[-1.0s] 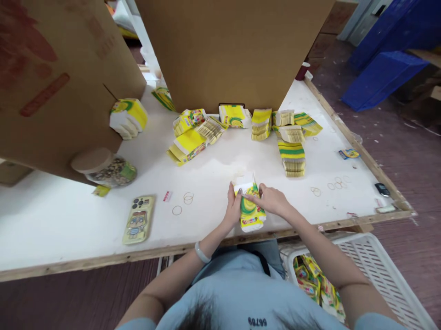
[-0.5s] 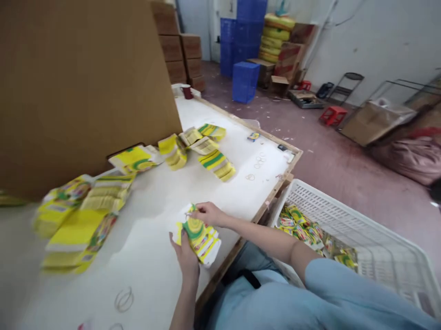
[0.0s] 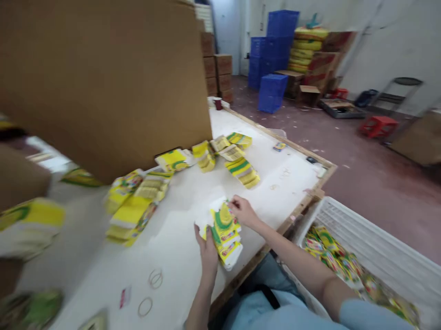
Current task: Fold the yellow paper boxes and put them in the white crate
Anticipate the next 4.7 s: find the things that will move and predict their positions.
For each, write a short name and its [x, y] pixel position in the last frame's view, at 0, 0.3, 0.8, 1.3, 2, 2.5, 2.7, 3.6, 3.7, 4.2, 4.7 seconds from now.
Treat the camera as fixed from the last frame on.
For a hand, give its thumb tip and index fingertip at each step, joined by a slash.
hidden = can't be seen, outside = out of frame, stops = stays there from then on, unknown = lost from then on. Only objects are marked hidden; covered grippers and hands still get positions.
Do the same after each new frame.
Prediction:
yellow paper box: [222, 221] [222, 237] [214, 243] [222, 242] [216, 249] [216, 268] [227, 268] [215, 250] [215, 248] [226, 247] hidden
right hand: [223, 202]/[231, 209] [227, 211]/[230, 218] [212, 229]/[213, 227] [219, 236]/[207, 224] [215, 234]/[215, 229] [216, 243]/[212, 239] [220, 233]/[220, 240] [216, 256]/[208, 234] [217, 252]/[207, 231] [230, 230]/[222, 226] unknown

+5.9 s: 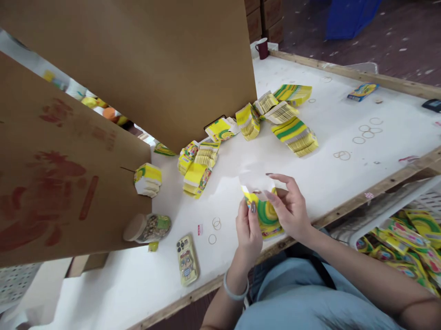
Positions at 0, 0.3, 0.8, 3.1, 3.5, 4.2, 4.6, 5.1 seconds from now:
yellow paper box: [263, 207] [263, 215] [266, 221] hidden hidden hidden hidden hidden
yellow paper box: hidden hidden [261, 185] [266, 192] [259, 184] [263, 194] [264, 202] [271, 223]
left hand: [252, 206]/[252, 193] [250, 207]/[244, 190] [256, 212]/[240, 182] [254, 169]/[252, 173] [237, 177]/[246, 168] [258, 212]/[265, 188] [257, 205]/[264, 193] [262, 214]/[255, 193]
right hand: [265, 195]/[267, 183] [264, 198]/[261, 191] [273, 203]/[265, 189] unknown

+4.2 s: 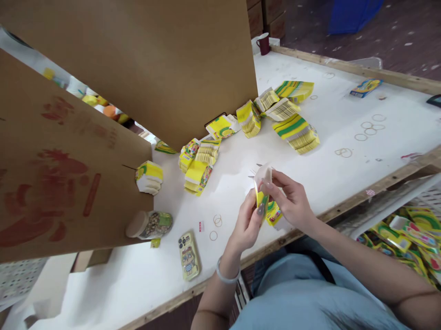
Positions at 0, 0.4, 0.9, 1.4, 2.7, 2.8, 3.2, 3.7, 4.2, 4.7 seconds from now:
yellow paper box: [264, 190] [265, 198] [272, 219] [284, 269] [397, 235] [403, 233] hidden hidden hidden hidden
yellow paper box: hidden hidden hidden [267, 195] [266, 196] [267, 190] [261, 182] [272, 205] [279, 232] [287, 265]
left hand: [259, 208]/[266, 184] [257, 201]/[265, 190] [263, 210]/[256, 189] [268, 248]/[270, 224] [254, 171]/[246, 173] [253, 168]/[245, 175] [241, 182]/[241, 192] unknown
right hand: [266, 182]/[257, 182] [271, 188]/[278, 170] [272, 192]/[270, 194] [290, 259]/[275, 236] unknown

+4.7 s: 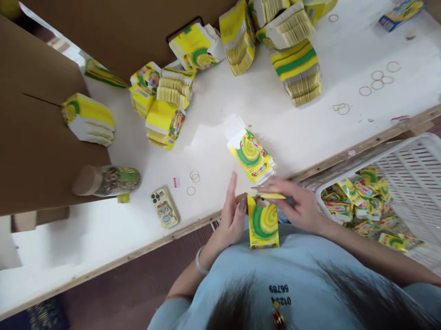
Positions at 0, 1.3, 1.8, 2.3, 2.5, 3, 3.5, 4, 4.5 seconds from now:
yellow paper box: [250, 151] [251, 134] [286, 157] [272, 165] [253, 170] [262, 217] [260, 218] [270, 211] [382, 190]
left hand: [245, 204]/[247, 178] [229, 109]/[222, 120] [267, 206]/[240, 137] [268, 204]/[260, 159] [247, 186]/[254, 168] [251, 208]/[256, 194] [249, 205]/[257, 185] [258, 200]/[263, 169] [245, 128]/[232, 115]
right hand: [273, 202]/[261, 191] [346, 151]/[363, 119] [268, 165]/[253, 138] [267, 167]/[248, 155] [267, 162]/[263, 155] [267, 197]/[260, 203] [265, 214]/[255, 193] [276, 197]/[263, 183] [374, 174]/[372, 160]

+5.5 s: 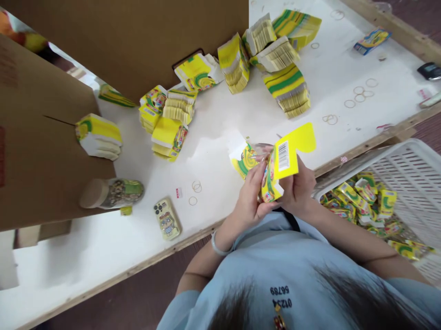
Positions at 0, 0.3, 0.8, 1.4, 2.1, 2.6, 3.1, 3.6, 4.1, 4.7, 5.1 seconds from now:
yellow paper box: [278, 170] [265, 178] [269, 223] [269, 223] hidden hidden hidden hidden hidden hidden hidden
yellow paper box: [245, 158] [245, 158] [245, 158] [245, 158] [246, 156] [254, 157] [270, 169] [257, 179] [259, 214] [250, 221] [251, 214]
left hand: [276, 207]/[268, 163] [254, 192]/[262, 174] [259, 210]/[258, 199] [257, 209]/[264, 191] [238, 132]/[229, 135] [223, 156]/[233, 157] [272, 211]/[257, 167] [253, 192]/[254, 170] [250, 213]/[251, 194] [243, 211]/[248, 187] [243, 208]/[245, 187]
right hand: [278, 168]/[256, 160] [271, 171]/[277, 159] [271, 195]/[269, 199] [269, 221]/[259, 198] unknown

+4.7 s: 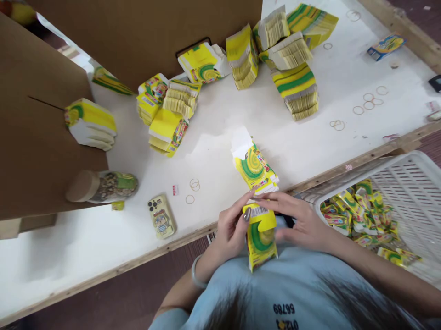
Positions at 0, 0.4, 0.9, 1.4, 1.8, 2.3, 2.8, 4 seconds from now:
yellow paper box: [260, 235] [262, 226] [259, 228] hidden hidden hidden hidden hidden
yellow paper box: [253, 163] [253, 163] [253, 163] [252, 162] [259, 143] [282, 168] [261, 187] [277, 245]
left hand: [247, 218]/[254, 192] [246, 214]/[251, 193] [242, 210]/[246, 188] [249, 136]/[236, 126] [235, 125]/[240, 130] [280, 212]/[266, 152] [252, 197]/[256, 176] [267, 228]/[270, 205]
right hand: [264, 239]/[252, 208] [264, 224]/[254, 196] [266, 220]/[250, 194] unknown

